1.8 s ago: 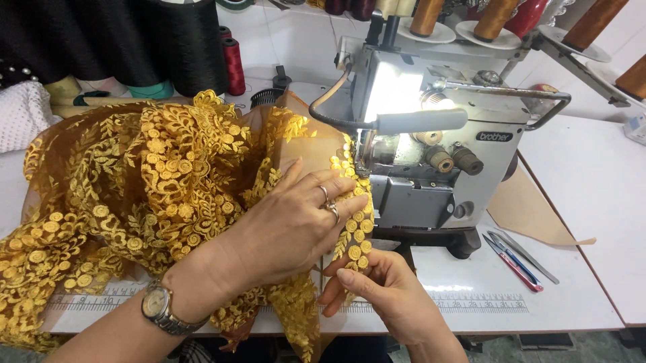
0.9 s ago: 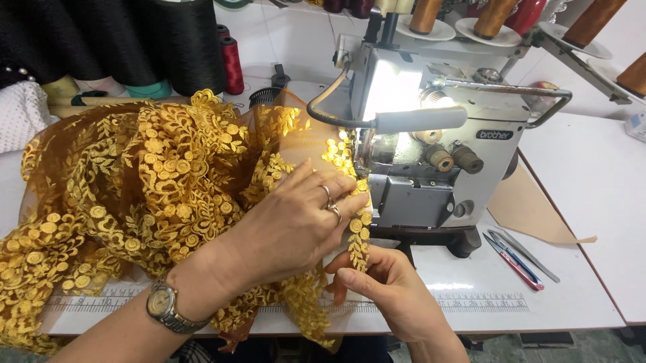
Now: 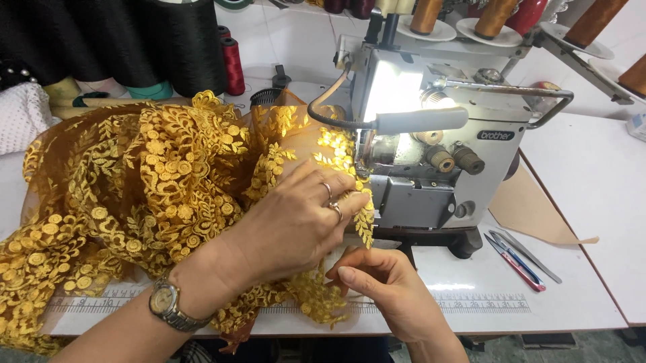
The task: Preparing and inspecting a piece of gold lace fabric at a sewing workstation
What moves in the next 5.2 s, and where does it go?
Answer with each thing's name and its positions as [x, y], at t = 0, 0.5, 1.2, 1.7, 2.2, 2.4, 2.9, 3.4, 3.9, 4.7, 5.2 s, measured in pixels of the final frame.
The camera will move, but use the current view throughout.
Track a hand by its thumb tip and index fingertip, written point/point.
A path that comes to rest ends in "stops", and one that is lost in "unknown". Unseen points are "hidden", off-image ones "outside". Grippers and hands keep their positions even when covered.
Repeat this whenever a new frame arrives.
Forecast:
gold embroidered lace fabric: [184, 207] [183, 207] [183, 207] [183, 207] [180, 209] [178, 217] [167, 230] [175, 227] [185, 223] [181, 216] [186, 211]
left hand: [350, 223]/[367, 199] [353, 224]/[366, 197] [357, 222]/[368, 197] [359, 217]/[368, 199] [299, 187]/[311, 157] [245, 211]/[247, 158] [172, 139]/[183, 129] [154, 109]/[156, 111] [177, 134]/[173, 98] [337, 229]/[361, 204] [352, 212]/[362, 187]
right hand: [340, 271]/[332, 277] [343, 270]/[339, 277] [345, 268]/[340, 273] [345, 268]/[343, 276] [335, 278]/[325, 265] [310, 292]/[318, 273] [349, 272]/[336, 214] [330, 287]/[324, 282] [324, 302]/[331, 322] [325, 297]/[328, 320] [330, 283]/[329, 310]

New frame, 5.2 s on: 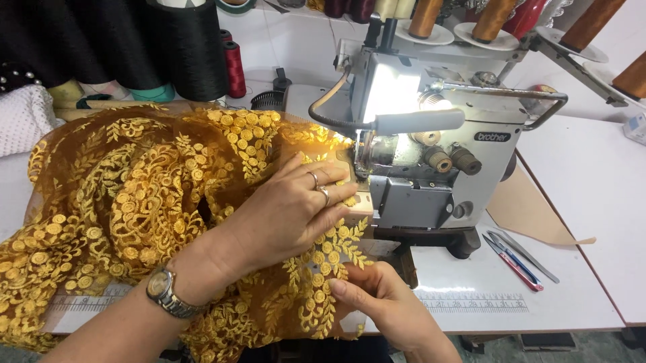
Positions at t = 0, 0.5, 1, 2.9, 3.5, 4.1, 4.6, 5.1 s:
gold embroidered lace fabric: [187, 214] [187, 208] [189, 208] [182, 217] [179, 220] [182, 226] [171, 217] [177, 216]
left hand: [350, 214]/[361, 190] [350, 197]/[355, 170] [349, 177]/[345, 147] [531, 189]/[547, 133] [154, 124]/[146, 114] [213, 145]/[199, 155] [285, 205]/[305, 187] [323, 243]/[355, 213]
right hand: [329, 285]/[328, 312] [332, 275]/[320, 293] [334, 270]/[322, 289] [319, 291]/[306, 285] [420, 285]/[412, 295] [331, 314]/[310, 313] [324, 340]/[294, 341] [330, 327]/[303, 320]

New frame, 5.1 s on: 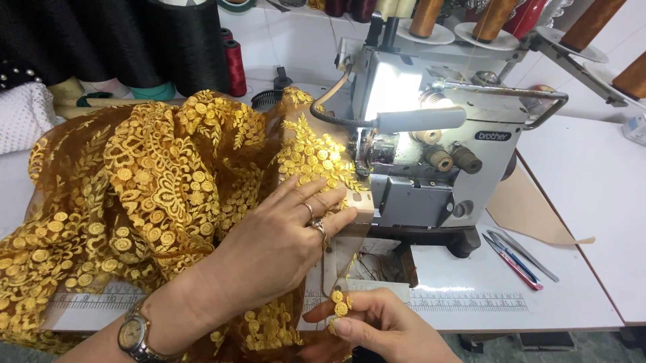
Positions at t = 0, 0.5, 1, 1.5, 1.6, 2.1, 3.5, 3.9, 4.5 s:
left hand: [325, 239]/[357, 209] [328, 235]/[359, 204] [334, 215]/[355, 190] [342, 189]/[354, 177] [345, 185]/[353, 176] [342, 169]/[345, 164] unknown
right hand: [332, 323]/[305, 316] [337, 319]/[310, 317] [342, 291]/[317, 295] [349, 269]/[324, 270] [350, 264]/[325, 266] [358, 246]/[333, 245] [359, 244]/[341, 240] [379, 229]/[359, 224] [387, 226]/[371, 215]

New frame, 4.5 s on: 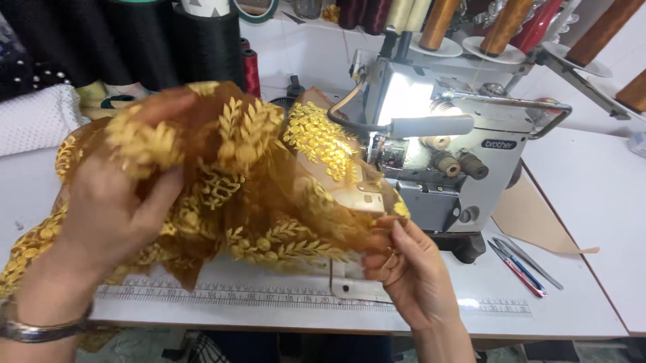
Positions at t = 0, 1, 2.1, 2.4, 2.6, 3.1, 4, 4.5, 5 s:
left hand: [173, 163]/[187, 112] [292, 202]/[274, 216] [274, 120]/[262, 117] [340, 214]/[369, 191] [358, 231]/[375, 201] [357, 231]/[377, 205] [353, 207]/[374, 188] [365, 233]/[380, 205] [353, 217]/[376, 197]
right hand: [393, 232]/[377, 221] [381, 231]/[364, 229] [372, 232]/[353, 221] [371, 244]/[350, 237] [371, 244]/[355, 245] [374, 241]/[356, 242] [376, 234]/[356, 226] [369, 245]/[347, 245] [367, 244]/[347, 251]

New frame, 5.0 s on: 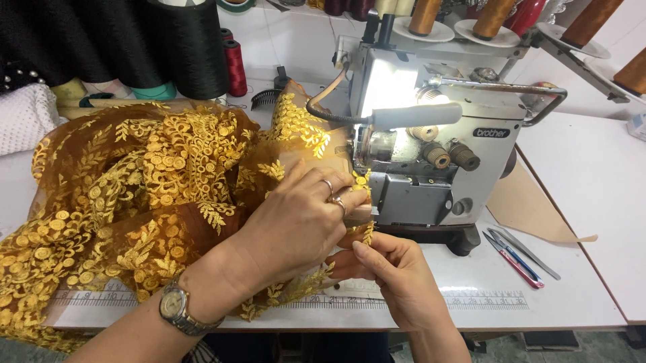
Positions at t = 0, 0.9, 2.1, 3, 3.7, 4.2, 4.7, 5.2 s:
left hand: [339, 219]/[362, 197] [340, 206]/[363, 199] [328, 222]/[330, 184] [247, 242]/[236, 202] [300, 241]/[286, 227] [267, 221]/[279, 178] [306, 180]/[289, 142] [316, 216]/[339, 181]
right hand: [354, 247]/[335, 254] [355, 242]/[339, 237] [362, 228]/[372, 214] [355, 223]/[357, 181] [364, 202]/[364, 205] [377, 200]/[376, 206] [370, 202]/[370, 207] [369, 203]/[374, 209]

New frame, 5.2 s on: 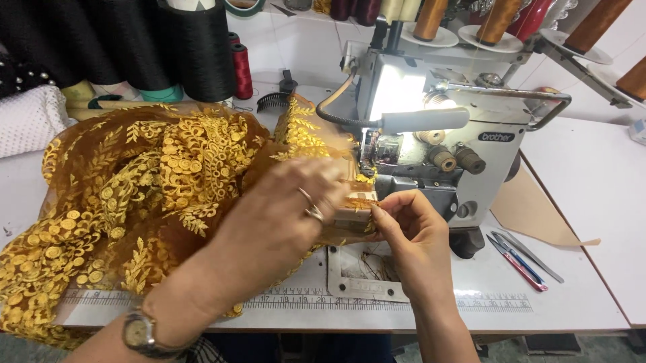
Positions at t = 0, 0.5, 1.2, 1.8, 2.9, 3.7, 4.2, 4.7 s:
gold embroidered lace fabric: [182, 204] [188, 202] stops
left hand: [324, 220]/[347, 185] [344, 228]/[365, 191] [364, 215]/[372, 187] [358, 207]/[372, 183] [355, 207]/[371, 182] [350, 218]/[373, 193] [348, 208]/[370, 189] [358, 220]/[366, 186]
right hand: [376, 207]/[381, 213] [372, 230]/[375, 216] [354, 249]/[344, 257] [355, 243]/[344, 246] [361, 243]/[353, 255] [359, 246]/[353, 251] [352, 251]/[345, 244] [354, 249]/[348, 250]

